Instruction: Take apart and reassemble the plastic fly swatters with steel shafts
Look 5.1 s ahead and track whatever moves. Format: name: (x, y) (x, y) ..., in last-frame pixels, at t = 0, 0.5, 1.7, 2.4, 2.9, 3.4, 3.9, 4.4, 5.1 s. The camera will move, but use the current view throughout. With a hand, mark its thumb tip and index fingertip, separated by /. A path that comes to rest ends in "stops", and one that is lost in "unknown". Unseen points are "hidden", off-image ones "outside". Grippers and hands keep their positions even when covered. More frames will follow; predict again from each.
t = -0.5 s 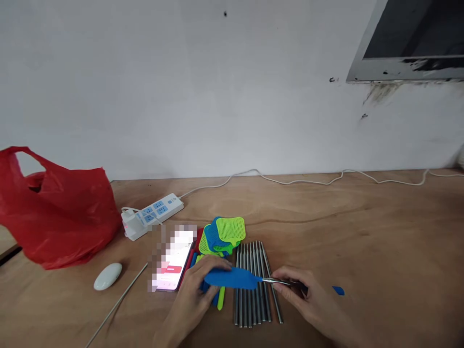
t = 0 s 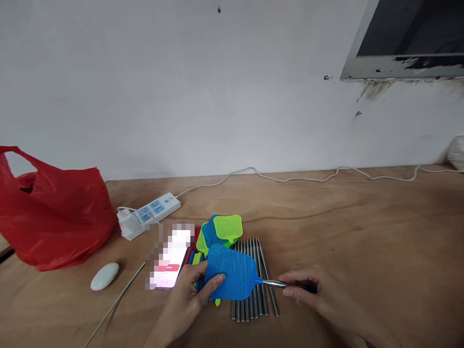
blue fly swatter head: (231, 274) (216, 259) (194, 258) (197, 261) (196, 260) (197, 260) (216, 265) (192, 261) (220, 262)
steel shaft: (279, 284) (275, 266) (258, 263) (263, 264) (263, 263) (263, 264) (268, 272) (264, 267) (268, 274)
blue handle grip: (312, 287) (310, 271) (311, 258) (313, 267) (313, 267) (312, 268) (328, 282) (347, 273) hidden
left hand: (225, 274)/(217, 293) (213, 259)/(211, 269) (188, 255)/(187, 252) (195, 259)/(194, 257) (193, 257)/(192, 255) (196, 258)/(197, 258) (212, 261)/(212, 255) (192, 253)/(191, 250) (218, 256)/(217, 254)
right hand: (283, 288)/(274, 284) (288, 272)/(291, 277) (308, 250)/(311, 271) (297, 251)/(308, 276) (299, 252)/(312, 276) (296, 254)/(306, 277) (276, 266)/(280, 283) (294, 268)/(294, 278) (271, 276)/(269, 284)

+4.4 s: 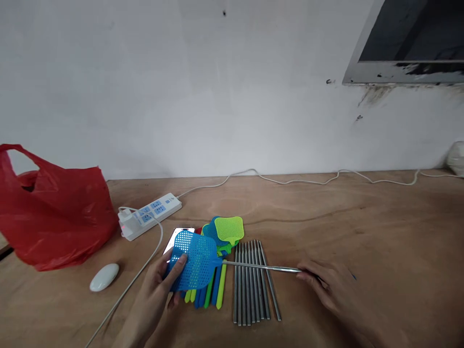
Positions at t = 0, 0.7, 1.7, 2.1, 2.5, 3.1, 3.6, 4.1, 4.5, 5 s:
blue fly swatter head: (194, 261) (223, 263) (237, 279) (243, 258) (220, 259) (218, 232) stops
steel shaft: (267, 268) (271, 275) (286, 268) (278, 264) (298, 256) (309, 256) (301, 255) (288, 252) (276, 256) (267, 268)
blue handle grip: (351, 276) hidden (339, 335) (312, 321) (308, 313) (307, 308) (296, 306) (258, 271) (246, 273) (239, 283)
left hand: (195, 253)/(193, 251) (222, 257)/(219, 254) (241, 270)/(232, 281) (234, 261)/(225, 245) (212, 254)/(205, 237) (212, 228)/(208, 220) (211, 233)/(213, 228) (242, 267)/(247, 263) (245, 278)/(248, 283) (248, 279)/(249, 289)
right hand: (297, 270)/(297, 280) (274, 278)/(271, 285) (267, 269)/(266, 276) (257, 262)/(262, 274) (287, 238)/(282, 254) (301, 231)/(300, 253) (293, 234)/(293, 252) (291, 239)/(285, 248) (290, 245)/(285, 247) (282, 255)/(282, 257)

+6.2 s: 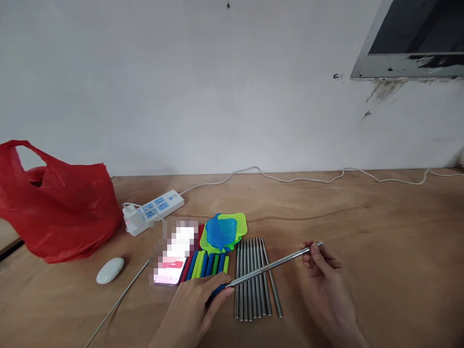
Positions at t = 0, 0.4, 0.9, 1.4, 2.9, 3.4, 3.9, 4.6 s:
steel shaft: (274, 265) (276, 262) (259, 267) (268, 263) (285, 270) (280, 274) (281, 275) (277, 273)
blue handle grip: (218, 290) (218, 287) (233, 285) (244, 285) (215, 269) (217, 273) (215, 275) hidden
left hand: (229, 288)/(231, 291) (230, 284)/(231, 289) (245, 281)/(246, 286) (248, 284)/(250, 293) (223, 262)/(219, 270) (227, 266)/(223, 276) (226, 266)/(225, 271) (235, 272)/(234, 279)
right hand: (315, 247)/(315, 246) (317, 247)/(315, 246) (276, 258)/(267, 259) (281, 252)/(272, 249) (277, 248)/(277, 237) (272, 254)/(268, 246) (272, 247)/(280, 255) (270, 251)/(278, 263)

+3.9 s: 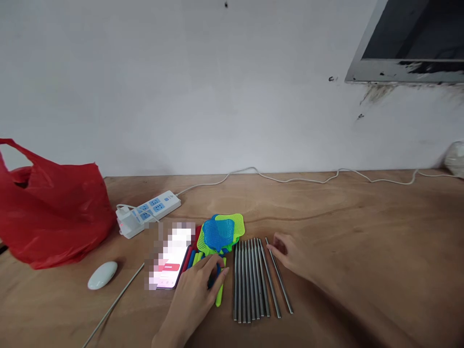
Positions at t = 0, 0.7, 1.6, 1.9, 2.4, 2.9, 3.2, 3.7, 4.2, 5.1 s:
blue handle grip: (213, 276) hidden (209, 261) (206, 261) (205, 259) (202, 277) (205, 284) (213, 277) (213, 265) (194, 273)
left hand: (224, 268)/(223, 273) (233, 274)/(232, 280) (211, 265)/(193, 291) (206, 263)/(190, 288) (207, 263)/(189, 289) (211, 262)/(207, 277) (214, 268)/(211, 280) (217, 272)/(211, 276) (213, 269)/(208, 275) (197, 258)/(199, 267)
right hand: (269, 247)/(278, 255) (268, 251)/(276, 263) (270, 239)/(281, 253) (281, 239)/(299, 259) (279, 257)/(294, 284) (278, 253)/(287, 272) (258, 250)/(265, 265) (255, 243)/(261, 257) (257, 238)/(267, 254) (238, 268)/(241, 270)

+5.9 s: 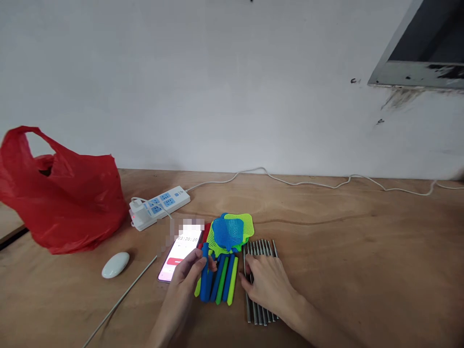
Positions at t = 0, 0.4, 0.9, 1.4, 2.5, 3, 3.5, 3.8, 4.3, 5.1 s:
blue handle grip: (205, 270) (208, 270) (210, 272) (213, 271) (226, 259) (230, 264) (232, 263) (234, 271) (241, 278) (308, 285)
steel shaft: (246, 282) (242, 284) (250, 279) (284, 262) (285, 255) (285, 254) (284, 257) (278, 242) (274, 252) (288, 239)
left hand: (207, 255)/(207, 263) (211, 256)/(208, 265) (216, 258)/(211, 268) (216, 255)/(213, 266) (228, 257)/(223, 264) (231, 263)/(228, 265) (233, 264)/(228, 270) (235, 270)/(233, 272) (244, 274)/(243, 278) (213, 247)/(230, 225)
right hand: (244, 272)/(247, 273) (240, 274)/(248, 282) (250, 282)/(255, 295) (279, 252)/(286, 261) (278, 239)/(285, 261) (277, 238)/(283, 259) (278, 238)/(280, 260) (286, 234)/(279, 238) (275, 249)/(269, 252) (288, 233)/(281, 246)

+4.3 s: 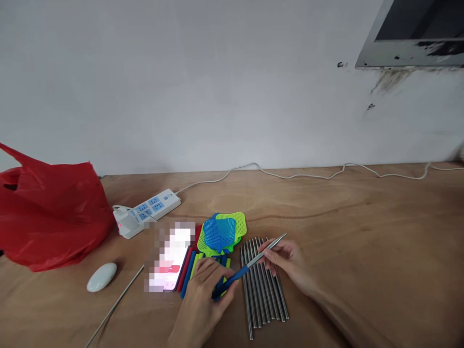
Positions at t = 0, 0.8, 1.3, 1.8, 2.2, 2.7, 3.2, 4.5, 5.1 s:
blue fly swatter head: (219, 233) (219, 233) (220, 233) (219, 232) (221, 232) (225, 230) (226, 232) (244, 212) (258, 205)
blue handle grip: (231, 281) (299, 284) (301, 281) (300, 280) (301, 282) (304, 292) (304, 294) (309, 290) (304, 286)
steel shaft: (264, 252) (279, 237) (278, 235) (277, 236) (276, 235) (264, 254) (260, 260) (274, 245) (279, 242)
left hand: (234, 277)/(233, 281) (203, 250)/(220, 227) (212, 247)/(219, 225) (215, 249)/(210, 231) (223, 250)/(213, 230) (230, 243)/(221, 222) (232, 243)/(222, 225) (223, 237)/(218, 235) (213, 237)/(203, 247)
right hand: (264, 249)/(260, 252) (278, 231)/(273, 245) (277, 231)/(270, 243) (275, 231)/(270, 245) (271, 234)/(273, 252) (264, 248)/(259, 270) (260, 257)/(250, 268) (270, 240)/(261, 252) (275, 231)/(269, 245)

